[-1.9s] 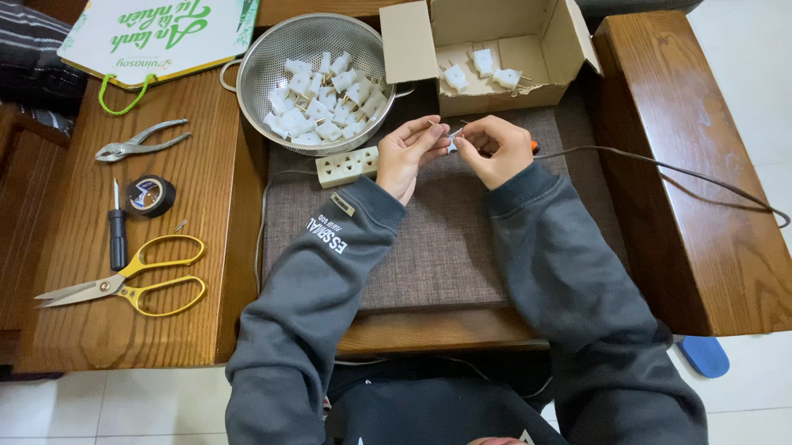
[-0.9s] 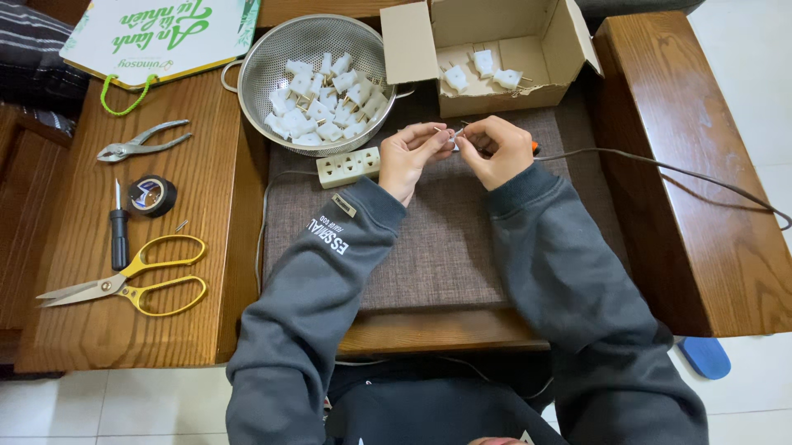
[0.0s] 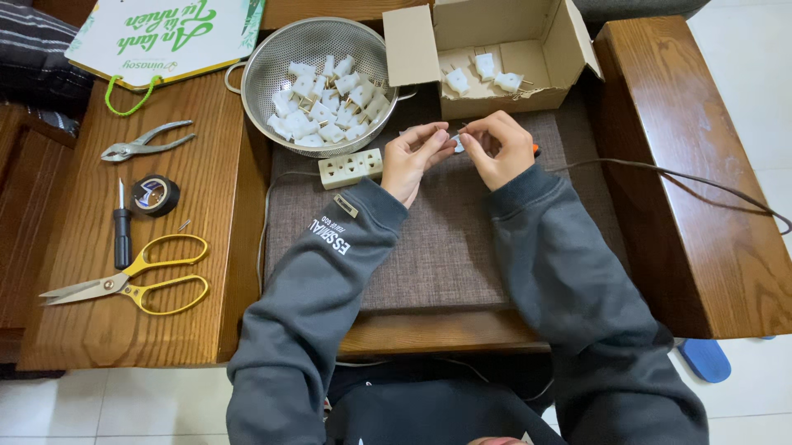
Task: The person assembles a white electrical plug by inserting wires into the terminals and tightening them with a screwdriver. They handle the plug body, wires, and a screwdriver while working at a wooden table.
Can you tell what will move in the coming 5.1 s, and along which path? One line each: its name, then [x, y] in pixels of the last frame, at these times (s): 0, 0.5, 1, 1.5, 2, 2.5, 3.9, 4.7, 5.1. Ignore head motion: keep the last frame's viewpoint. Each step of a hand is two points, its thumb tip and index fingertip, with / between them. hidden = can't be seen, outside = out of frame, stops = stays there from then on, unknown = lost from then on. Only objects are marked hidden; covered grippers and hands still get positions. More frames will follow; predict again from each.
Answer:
dark brown electrical cord: [609, 161] [609, 171] [594, 181] [583, 172] [602, 173] stops
left hand: [446, 131]/[446, 123] [453, 139]/[453, 129] [439, 128]/[437, 116] [437, 123]/[437, 116] [460, 140]/[460, 133] [462, 141]/[463, 132] [460, 144]/[462, 135] [446, 131]/[449, 126] [459, 141]/[460, 133]
right hand: [463, 133]/[463, 131] [467, 132]/[472, 129] [443, 117]/[450, 121] [450, 115]/[452, 119] [455, 119]/[450, 106] [466, 131]/[466, 125] [462, 128]/[469, 131] [464, 127]/[466, 129] [456, 124]/[457, 113]

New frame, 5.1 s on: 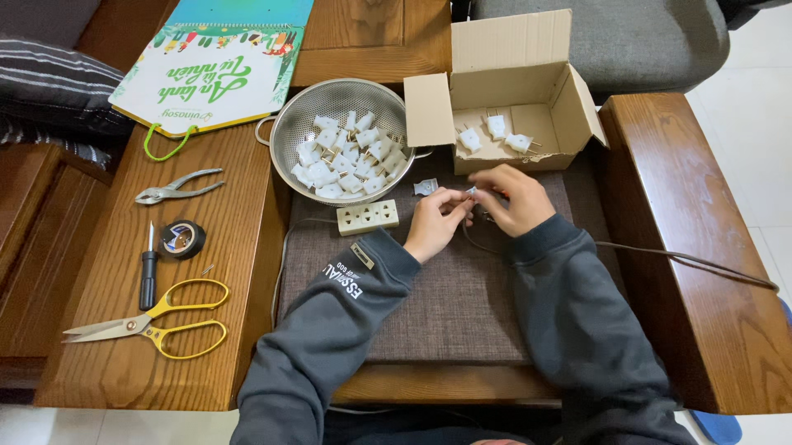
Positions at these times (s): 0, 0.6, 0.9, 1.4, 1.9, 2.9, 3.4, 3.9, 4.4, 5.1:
dark brown electrical cord: [609, 245] [608, 244] [609, 244] [610, 245] [611, 244] [611, 245] [610, 240] [612, 239] [614, 239] [619, 225]
left hand: [473, 203]/[474, 196] [474, 205]/[474, 195] [475, 208]/[477, 199] [478, 212]/[478, 202] [474, 204]/[475, 197] [477, 213]/[477, 207] [467, 195]/[468, 188] [465, 191]/[465, 182] stops
right hand: [472, 191]/[473, 180] [476, 193]/[480, 191] [479, 194]/[484, 193] [479, 193]/[484, 195] [477, 193]/[479, 192] [476, 195]/[484, 198] [475, 187]/[480, 160] [465, 194]/[463, 168] [462, 192]/[458, 178] [489, 166]/[473, 181]

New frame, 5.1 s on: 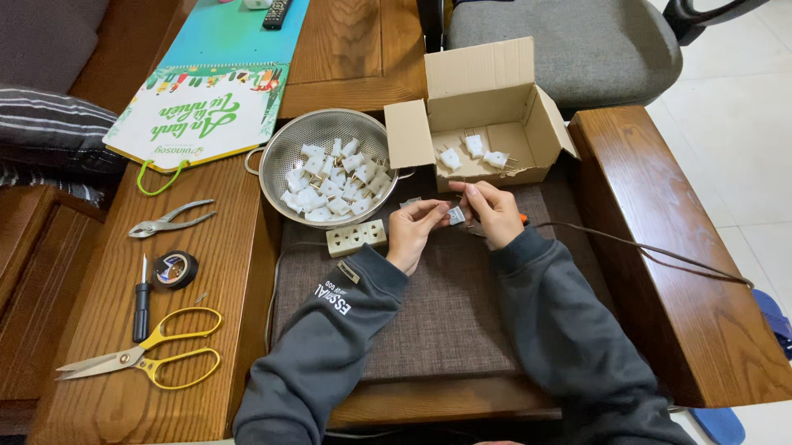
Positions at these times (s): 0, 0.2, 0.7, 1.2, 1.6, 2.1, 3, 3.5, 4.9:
small brass plug pin: [448, 206] [449, 208] [448, 204] [446, 202] [445, 202] [434, 209] stops
left hand: [447, 205]/[445, 199] [451, 208]/[450, 202] [448, 208]/[445, 198] [443, 206]/[442, 193] [443, 209]/[443, 197] [437, 211]/[432, 199] [431, 209]/[429, 196] [431, 207]/[428, 193] [439, 211]/[435, 200]
right hand: [467, 182]/[453, 197] [463, 189]/[453, 190] [461, 193]/[459, 189] [454, 200]/[455, 194] [456, 199]/[457, 194] [446, 214]/[445, 208] [451, 209]/[453, 204] [447, 215]/[450, 212] [448, 212]/[451, 214]

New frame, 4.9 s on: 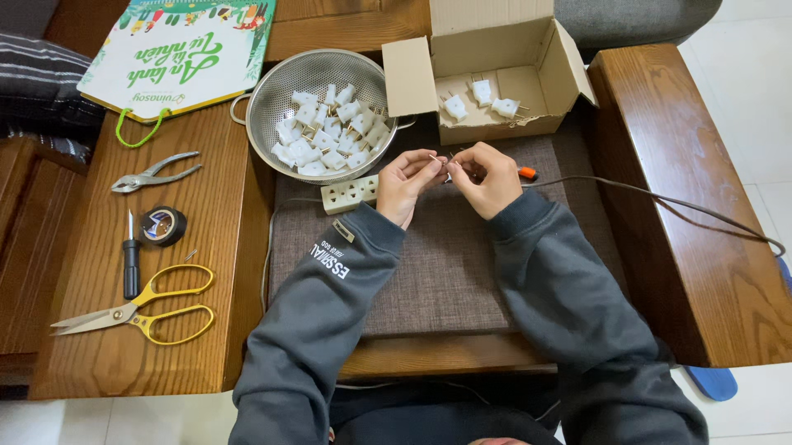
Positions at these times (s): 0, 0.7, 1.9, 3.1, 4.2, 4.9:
dark brown electrical cord: [601, 180] [602, 182] [603, 184] [602, 189] [597, 199] [599, 205]
left hand: [441, 162]/[436, 151] [443, 164]/[438, 155] [438, 161]/[433, 151] [431, 157]/[436, 153] [445, 169]/[444, 154] [458, 179]/[459, 167]
right hand: [450, 164]/[453, 165] [448, 167]/[451, 163] [447, 166]/[449, 159] [460, 157]/[456, 146] [450, 163]/[449, 162] [454, 172]/[456, 166]

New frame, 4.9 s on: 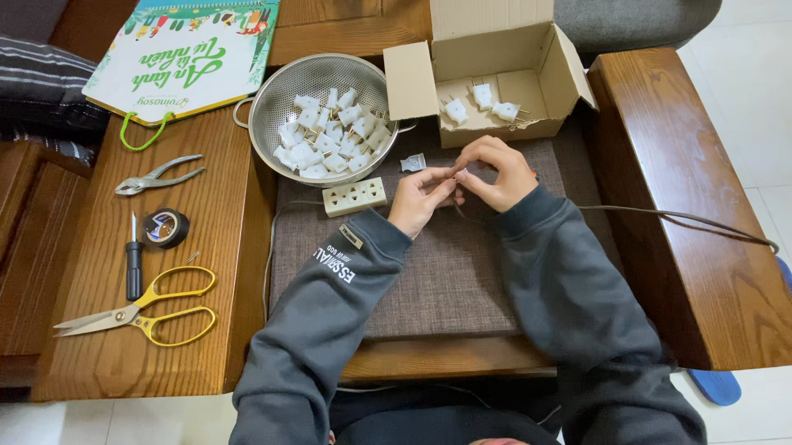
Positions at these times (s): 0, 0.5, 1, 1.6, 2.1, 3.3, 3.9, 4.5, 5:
dark brown electrical cord: [599, 206] [602, 208] [602, 208] [602, 209] [602, 210] [601, 207] [602, 202] [602, 192] [603, 187]
left hand: [458, 181]/[459, 169] [459, 184]/[460, 173] [460, 186]/[461, 174] [456, 186]/[460, 176] [458, 187]/[461, 178] [450, 177]/[454, 171] [442, 169]/[444, 160] stops
right hand: [454, 174]/[456, 168] [466, 179]/[470, 174] [465, 178]/[471, 178] [463, 178]/[467, 175] [466, 178]/[473, 180] [463, 158]/[466, 152] [453, 170]/[452, 168] [454, 165]/[457, 165] [447, 179]/[449, 171]

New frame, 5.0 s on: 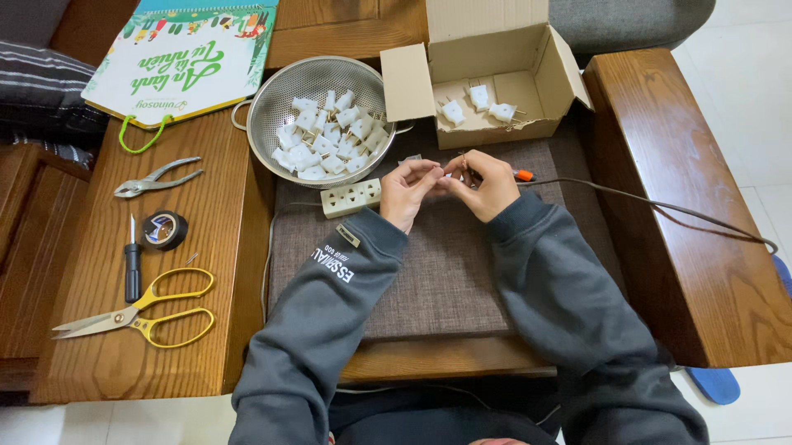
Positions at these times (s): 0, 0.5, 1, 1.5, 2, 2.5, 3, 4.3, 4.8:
small brass plug pin: hidden [438, 168] [439, 166] [436, 164] [425, 156] [423, 156] stops
left hand: [442, 170]/[438, 162] [441, 168]/[439, 154] [442, 168]/[439, 154] [441, 169]/[440, 156] [426, 159]/[430, 152] [426, 158]/[429, 149] stops
right hand: [444, 180]/[446, 172] [447, 172]/[448, 171] [449, 172]/[450, 169] [448, 173]/[448, 166] [460, 157]/[447, 159] [458, 157]/[452, 151] [460, 159]/[455, 149] [460, 161]/[455, 159] [461, 160]/[452, 159]

